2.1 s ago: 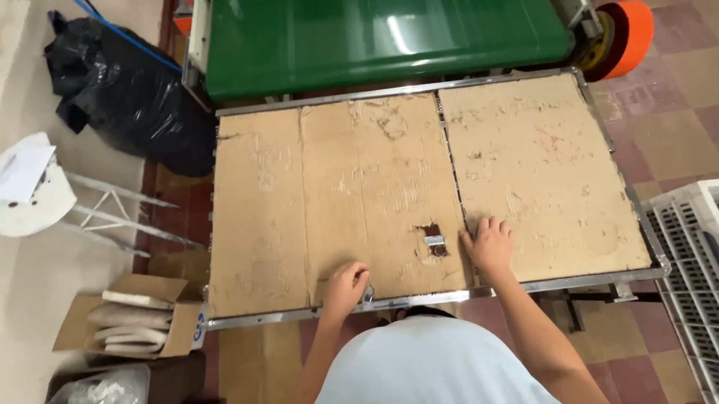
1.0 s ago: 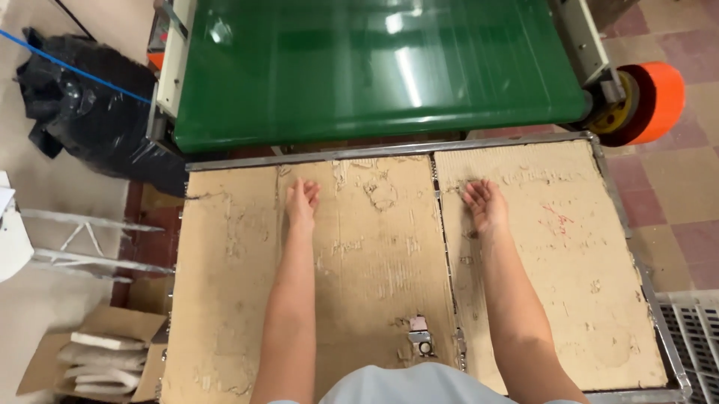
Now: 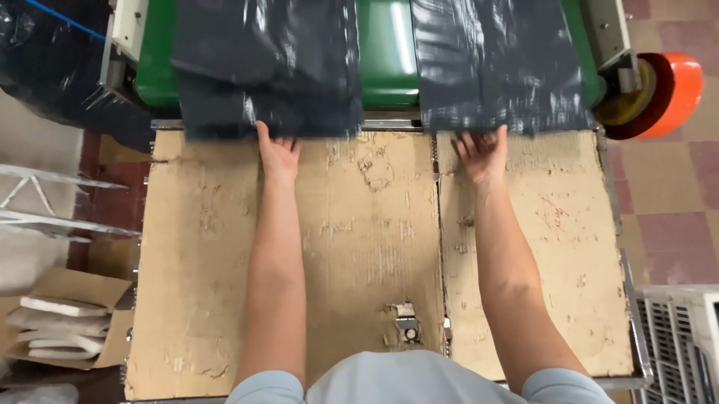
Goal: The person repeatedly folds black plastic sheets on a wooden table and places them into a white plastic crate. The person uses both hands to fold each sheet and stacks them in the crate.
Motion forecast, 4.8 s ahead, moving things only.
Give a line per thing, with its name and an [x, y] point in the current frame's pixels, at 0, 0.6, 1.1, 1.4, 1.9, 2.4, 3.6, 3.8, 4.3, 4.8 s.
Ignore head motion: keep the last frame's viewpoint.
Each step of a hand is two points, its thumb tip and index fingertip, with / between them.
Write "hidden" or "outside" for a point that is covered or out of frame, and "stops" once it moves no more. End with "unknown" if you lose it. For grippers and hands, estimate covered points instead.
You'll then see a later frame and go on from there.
black plastic sheet: [267, 62] [256, 238] [254, 301] [260, 297] [270, 284] [258, 330] [279, 230] [277, 231] [266, 245] [265, 233]
black plastic sheet: [500, 62] [525, 241] stops
left hand: [258, 117]/[274, 121] [272, 354]/[267, 343] outside/[276, 372] outside [186, 388]/[184, 381] outside [184, 244]/[162, 242] [201, 332]/[178, 334] [188, 325]/[188, 339] [271, 300]/[264, 268]
right hand: [508, 118]/[485, 129] [479, 377]/[427, 345] [361, 364]/[376, 339] [353, 350]/[369, 340] [367, 347]/[367, 340] [356, 394]/[379, 360] [362, 220]/[378, 210] [369, 308]/[377, 304] [369, 307]/[378, 308] [306, 271]/[301, 251]

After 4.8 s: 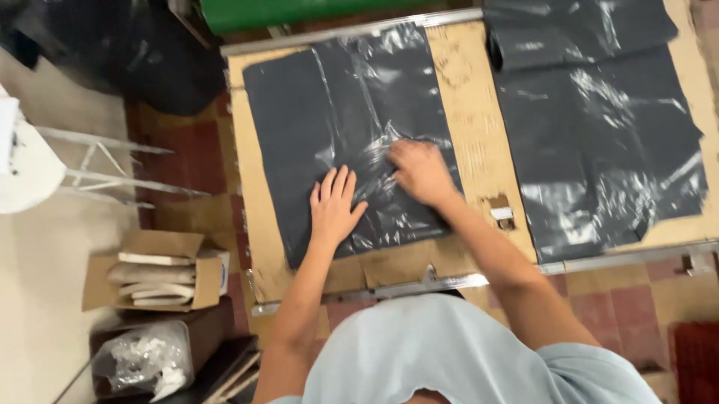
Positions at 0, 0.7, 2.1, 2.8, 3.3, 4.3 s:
black plastic sheet: [351, 140] [363, 163] [385, 181] [378, 180] [389, 200] [362, 223]
black plastic sheet: [595, 123] [595, 123] [595, 123] [595, 123] [595, 123] [535, 121]
left hand: [364, 205]/[353, 175] [292, 115]/[341, 120] [304, 161]/[289, 169] [351, 269]/[334, 238] [312, 195]/[325, 199] [549, 214]/[564, 176]
right hand: [395, 172]/[387, 154] [396, 101]/[403, 91] [428, 117]/[433, 109] [420, 194]/[420, 163] [419, 234]/[411, 233] [666, 137]/[662, 136]

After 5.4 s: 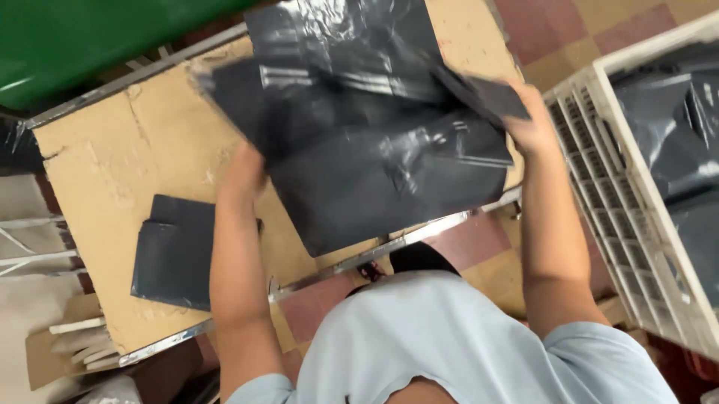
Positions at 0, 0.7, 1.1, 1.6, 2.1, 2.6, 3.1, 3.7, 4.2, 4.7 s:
black plastic sheet: [180, 252] [180, 252] [180, 252] [180, 252] [180, 252] [180, 252] [180, 252] [180, 252] [180, 252] [207, 245]
black plastic sheet: [371, 123] [359, 126] [361, 122] [366, 131] [366, 161] [375, 160] [379, 149] [419, 161] [461, 171] [418, 163]
left hand: [269, 152]/[285, 131] [283, 116]/[274, 120] [397, 120]/[383, 84] [392, 96]/[377, 78] [252, 113]/[292, 116] [364, 147]/[345, 116] [331, 225]/[332, 217] [331, 119]/[368, 148] [406, 153]/[394, 142] [153, 254]/[145, 248]
right hand: [488, 102]/[480, 90] [429, 54]/[434, 44] [398, 21]/outside [395, 27]/outside [434, 139]/[432, 135] [373, 148]/[367, 122] [380, 225]/[362, 185] [440, 192]/[434, 188] [459, 154]/[475, 106] [391, 172]/[398, 174]

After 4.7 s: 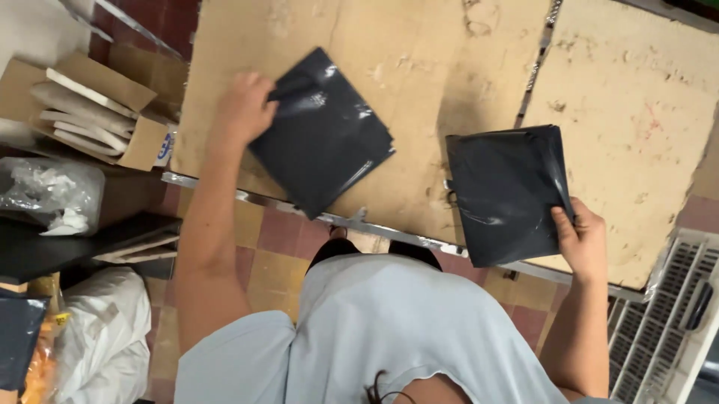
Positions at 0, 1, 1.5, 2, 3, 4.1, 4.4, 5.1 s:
black plastic sheet: [320, 131] [328, 129] [535, 178] outside outside hidden hidden hidden
black plastic sheet: [509, 193] [332, 136] [555, 174] outside outside stops
left hand: [275, 103]/[270, 90] [315, 92]/[302, 57] [503, 156]/[502, 127] [666, 361]/[663, 359] [713, 340]/[699, 314] outside outside outside
right hand: [557, 207]/[557, 212] [355, 116]/[373, 99] [603, 249]/[621, 231] outside [656, 317]/[696, 288] [594, 66]/[579, 66] [632, 10]/[602, 16] [651, 142]/[632, 136]

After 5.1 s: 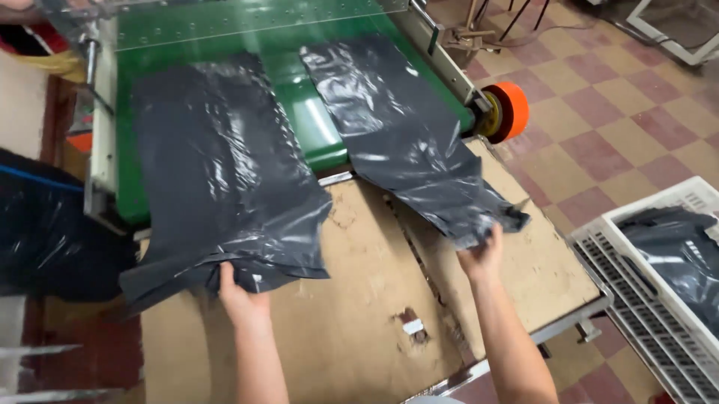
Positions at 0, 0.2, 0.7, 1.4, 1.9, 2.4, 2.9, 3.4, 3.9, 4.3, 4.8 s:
black plastic sheet: [225, 180] [221, 266] [235, 370] [245, 359] [254, 355] [252, 370] outside [244, 398] [261, 279] [265, 270] [257, 275]
black plastic sheet: [404, 135] [450, 207] stops
left hand: [224, 251]/[227, 249] [228, 363]/[240, 337] outside outside outside outside outside outside/[118, 369] [193, 278]/[179, 283] [195, 264]/[181, 272] [238, 258]/[268, 265]
right hand: [491, 217]/[481, 219] [420, 307]/[386, 309] [377, 362]/[380, 331] [364, 366]/[373, 365] [372, 365]/[379, 372] [378, 401]/[386, 375] outside [399, 300]/[400, 304] [328, 225]/[333, 223] [313, 219]/[335, 200] [296, 207]/[294, 195]

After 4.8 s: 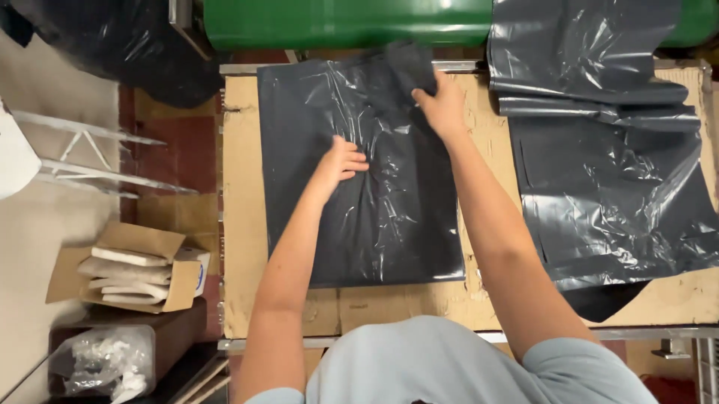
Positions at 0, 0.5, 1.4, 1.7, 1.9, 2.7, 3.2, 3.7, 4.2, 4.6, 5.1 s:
black plastic sheet: [362, 174] [356, 225] [355, 228] [361, 235] [358, 258] [320, 236] [314, 254] stops
black plastic sheet: [601, 146] [601, 146] [601, 146] [601, 146] [601, 146] [601, 146] [589, 150] [591, 145] [611, 271] [555, 191] [532, 171]
left hand: [336, 134]/[361, 148] [267, 172]/[270, 174] [327, 275]/[311, 237] [305, 286]/[299, 290] [344, 333]/[334, 325] [281, 229]/[257, 212] [576, 256]/[590, 203] [605, 221]/[601, 215] outside [537, 144]/[538, 144] [483, 195]/[452, 190]
right hand: [416, 92]/[419, 73] [450, 252]/[432, 246] [374, 221]/[384, 192] [349, 301]/[358, 260] [345, 323]/[341, 304] [513, 288]/[512, 275] [671, 195]/[696, 187] [576, 304]/[569, 304] outside [675, 220]/[665, 214] [614, 249]/[617, 246]

